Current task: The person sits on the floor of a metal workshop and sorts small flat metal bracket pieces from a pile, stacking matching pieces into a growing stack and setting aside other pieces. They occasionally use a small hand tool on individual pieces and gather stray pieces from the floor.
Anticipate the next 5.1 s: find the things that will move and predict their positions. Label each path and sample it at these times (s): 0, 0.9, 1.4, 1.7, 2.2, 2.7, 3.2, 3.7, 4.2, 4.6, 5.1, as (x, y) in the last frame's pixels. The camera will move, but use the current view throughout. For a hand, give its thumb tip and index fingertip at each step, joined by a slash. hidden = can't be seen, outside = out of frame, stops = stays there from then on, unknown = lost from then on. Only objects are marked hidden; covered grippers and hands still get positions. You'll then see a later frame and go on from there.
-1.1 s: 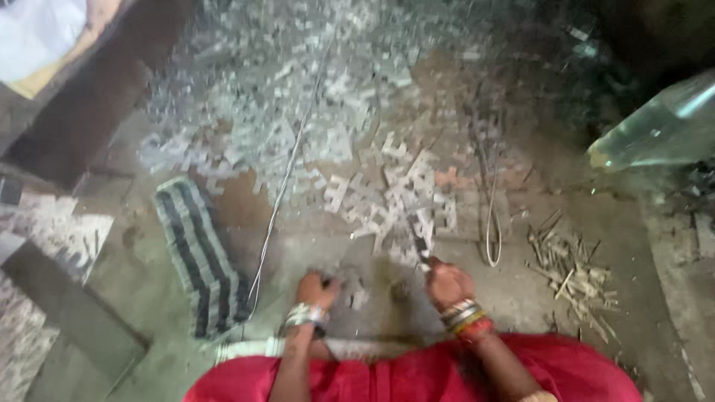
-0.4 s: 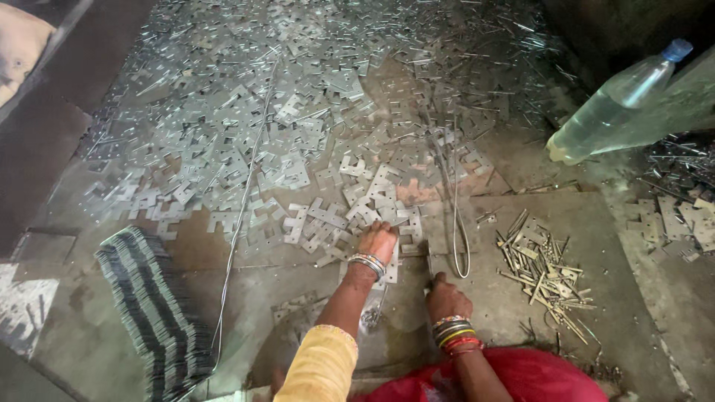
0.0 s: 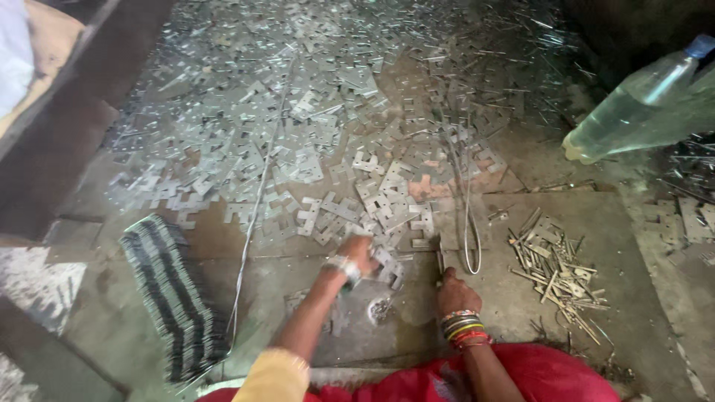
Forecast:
dark notched flat metal tool: (439, 255) (377, 290) (369, 291) (421, 254) (437, 252) (433, 255) (400, 262) (380, 286) (433, 249) stops
notched silver hinge plate: (387, 268) (350, 294) (347, 294) (347, 303) hidden hidden hidden hidden hidden hidden hidden
notched silver hinge plate: hidden (378, 266) (378, 266) (378, 266) (381, 282) (389, 284) (349, 287) (352, 292) hidden hidden hidden
notched silver hinge plate: hidden hidden hidden hidden hidden hidden hidden hidden (386, 242) (387, 257) (387, 265)
left hand: (377, 262)/(370, 253) (358, 291)/(352, 295) (359, 292)/(353, 296) (331, 306)/(313, 302) (359, 288)/(361, 282) (386, 284)/(381, 270) (347, 276)/(337, 278) (343, 286)/(338, 290) (373, 261)/(373, 247) (383, 270)/(375, 259) (377, 276)/(374, 264)
right hand: (444, 284)/(449, 277) (395, 317)/(393, 300) (391, 312)/(386, 300) (421, 288)/(422, 276) (432, 276)/(436, 270) (427, 277)/(430, 272) (409, 295)/(406, 283) (392, 307)/(390, 297) (427, 276)/(430, 269) stops

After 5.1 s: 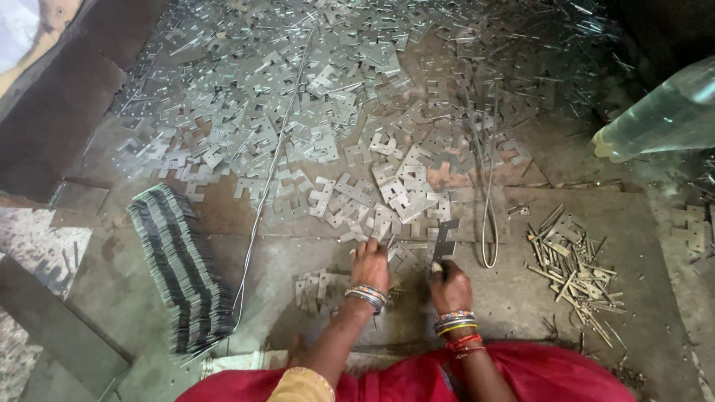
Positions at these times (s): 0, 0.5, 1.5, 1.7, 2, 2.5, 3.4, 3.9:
dark notched flat metal tool: (445, 242) (441, 247) (390, 269) (402, 256) (427, 247) (451, 241) (451, 245) (403, 265)
notched silver hinge plate: (397, 252) (390, 268) (375, 275) (371, 273) (367, 281) hidden hidden hidden
notched silver hinge plate: hidden (375, 225) (375, 225) (375, 225) (375, 225) (384, 219) (394, 263) (375, 279)
left hand: (385, 262)/(383, 250) (382, 268)/(371, 260) (382, 271)/(371, 273) (380, 273)/(370, 276) (364, 278)/(348, 274) (396, 234)/(387, 207) (384, 262)/(376, 253) (381, 273)/(373, 270)
right hand: (436, 267)/(440, 262) (435, 277)/(441, 268) (406, 300)/(405, 291) (407, 294)/(408, 276) (427, 284)/(428, 273) (440, 266)/(446, 259) (440, 269)/(445, 262) (415, 299)/(417, 282)

